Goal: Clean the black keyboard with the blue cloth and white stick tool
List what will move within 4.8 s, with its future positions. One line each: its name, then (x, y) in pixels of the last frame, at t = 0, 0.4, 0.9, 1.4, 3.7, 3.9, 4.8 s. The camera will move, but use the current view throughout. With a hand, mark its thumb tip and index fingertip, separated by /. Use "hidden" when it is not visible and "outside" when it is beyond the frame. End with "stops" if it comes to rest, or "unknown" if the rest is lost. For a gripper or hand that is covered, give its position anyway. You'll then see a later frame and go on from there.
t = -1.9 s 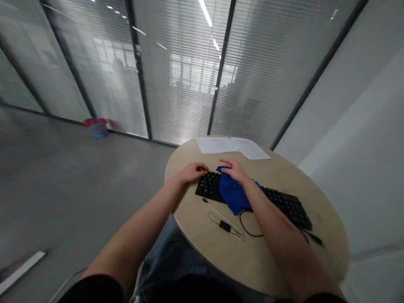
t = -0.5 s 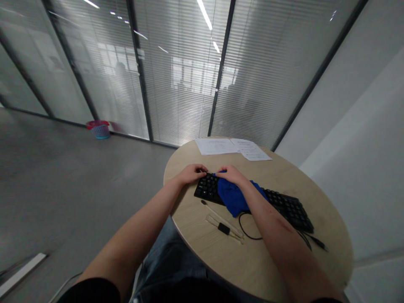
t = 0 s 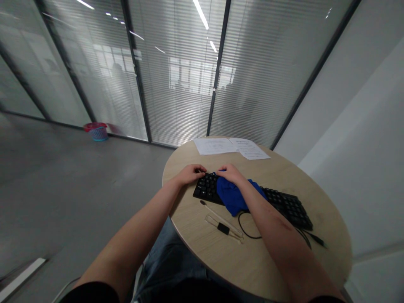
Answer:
blue cloth: (232, 195) (239, 194) (234, 195) (234, 197) (308, 195) (271, 209) (252, 212)
right hand: (216, 173)/(217, 174) (225, 174)/(224, 175) (220, 177)/(220, 177) (219, 178)/(219, 177) (336, 131)/(319, 131) (251, 177)/(250, 173) (224, 177)/(223, 177)

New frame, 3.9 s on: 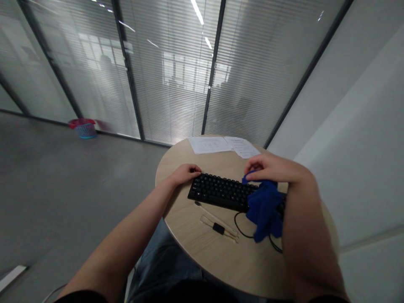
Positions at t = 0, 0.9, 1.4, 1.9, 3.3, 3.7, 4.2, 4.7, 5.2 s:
blue cloth: (265, 208) (247, 210) (247, 211) (247, 209) (253, 208) (250, 209) stops
right hand: (246, 176)/(246, 173) (219, 176)/(218, 176) (219, 176)/(219, 176) (219, 175)/(220, 175) (229, 178)/(229, 177) (226, 178)/(225, 178) stops

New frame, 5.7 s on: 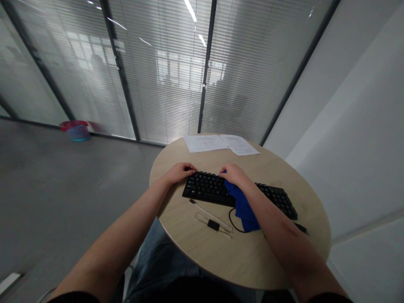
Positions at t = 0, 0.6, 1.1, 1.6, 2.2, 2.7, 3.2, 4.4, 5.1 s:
right hand: (220, 175)/(220, 176) (226, 174)/(226, 174) (225, 175)/(225, 175) (224, 176)/(223, 176) (224, 177)/(223, 177) (227, 174)/(227, 174) (233, 177)/(232, 177) (229, 179)/(229, 179) (228, 177)/(228, 177)

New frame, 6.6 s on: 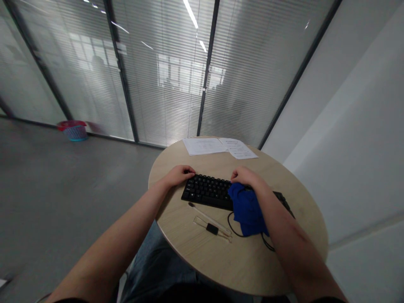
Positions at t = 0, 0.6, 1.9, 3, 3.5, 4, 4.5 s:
blue cloth: (247, 208) (247, 208) (246, 208) (250, 208) (248, 209) (248, 209) (269, 206)
right hand: (233, 182)/(233, 182) (233, 183)/(232, 183) (233, 182)/(232, 182) (242, 183)/(240, 183) (238, 184)/(236, 183) (238, 182)/(236, 182) (278, 184)/(278, 184)

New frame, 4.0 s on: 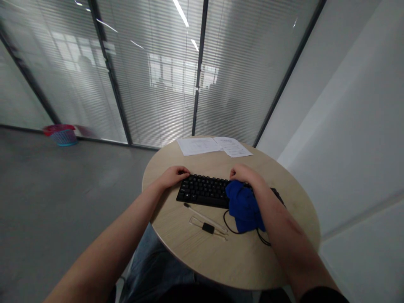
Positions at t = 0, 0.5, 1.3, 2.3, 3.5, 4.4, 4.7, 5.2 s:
blue cloth: (244, 206) (263, 203) (253, 216) stops
right hand: (233, 180)/(231, 181) (270, 181)/(271, 181) (237, 180)/(236, 180) (238, 180)/(237, 182) (237, 181)/(236, 182) (242, 182)/(241, 183) stops

